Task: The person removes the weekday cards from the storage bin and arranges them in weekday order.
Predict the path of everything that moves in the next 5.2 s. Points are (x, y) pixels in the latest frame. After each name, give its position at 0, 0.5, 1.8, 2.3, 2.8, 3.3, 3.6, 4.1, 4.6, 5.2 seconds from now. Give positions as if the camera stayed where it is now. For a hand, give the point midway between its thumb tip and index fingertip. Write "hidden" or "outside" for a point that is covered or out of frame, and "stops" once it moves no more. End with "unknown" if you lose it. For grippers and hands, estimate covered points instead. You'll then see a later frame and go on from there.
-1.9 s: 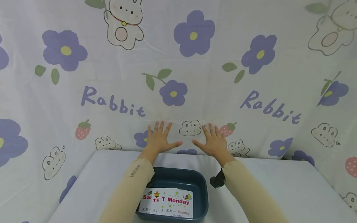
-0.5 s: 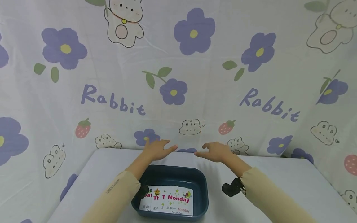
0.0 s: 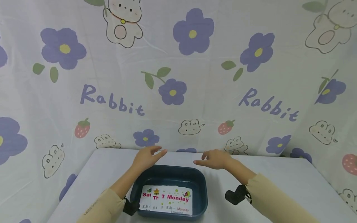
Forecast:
left hand: (168, 146) (154, 153) (142, 176) (143, 178) stops
right hand: (200, 157) (202, 165) (207, 186) (192, 186) (181, 183) (180, 190) (180, 192) (181, 192) (180, 192) (180, 189)

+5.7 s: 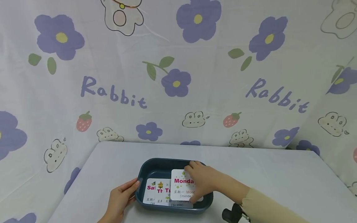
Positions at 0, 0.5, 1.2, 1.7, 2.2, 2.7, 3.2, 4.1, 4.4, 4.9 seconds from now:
Monday flashcard: (185, 185) (201, 180) (214, 181) (230, 179) (233, 175) (222, 169) stops
right hand: (189, 179) (204, 175) (215, 176) (228, 175) (232, 171) (222, 166) (219, 169) (192, 156) (180, 168) (176, 181)

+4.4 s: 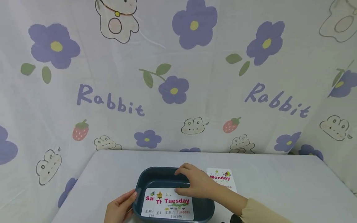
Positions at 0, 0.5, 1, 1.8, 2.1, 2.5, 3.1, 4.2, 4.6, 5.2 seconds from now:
Tuesday flashcard: (178, 204) (178, 204) (178, 204) (175, 205) (175, 205) (175, 204) (175, 202) (198, 183) (219, 175) (246, 176)
right hand: (179, 176) (176, 190) (175, 195) (176, 198) (177, 198) (178, 198) (177, 194) (198, 177) (217, 171) (240, 172)

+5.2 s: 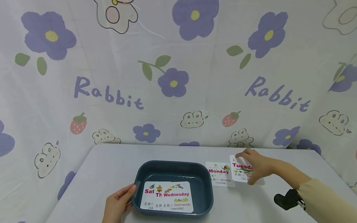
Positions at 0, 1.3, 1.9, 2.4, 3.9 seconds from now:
right hand: (238, 166) (240, 173) (240, 172) (228, 169) (186, 173)

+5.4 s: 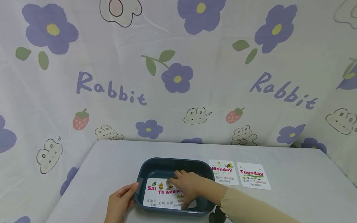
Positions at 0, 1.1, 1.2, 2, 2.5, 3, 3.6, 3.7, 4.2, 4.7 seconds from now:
Wednesday flashcard: (177, 195) (182, 179) (182, 178) (202, 177) (225, 176) (250, 177) (279, 177) (281, 177) (288, 177) (287, 176)
right hand: (177, 189) (181, 172) (182, 172) (201, 171) (220, 171) (242, 173) (268, 172) (269, 172) (277, 172) (276, 171)

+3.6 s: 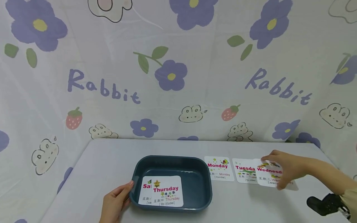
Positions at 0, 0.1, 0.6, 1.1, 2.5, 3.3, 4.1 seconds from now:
Wednesday flashcard: (273, 174) (275, 175) (283, 174) (282, 173) (281, 178) stops
right hand: (263, 169) (264, 169) (272, 169) (272, 168) (263, 164) (206, 156) (170, 181)

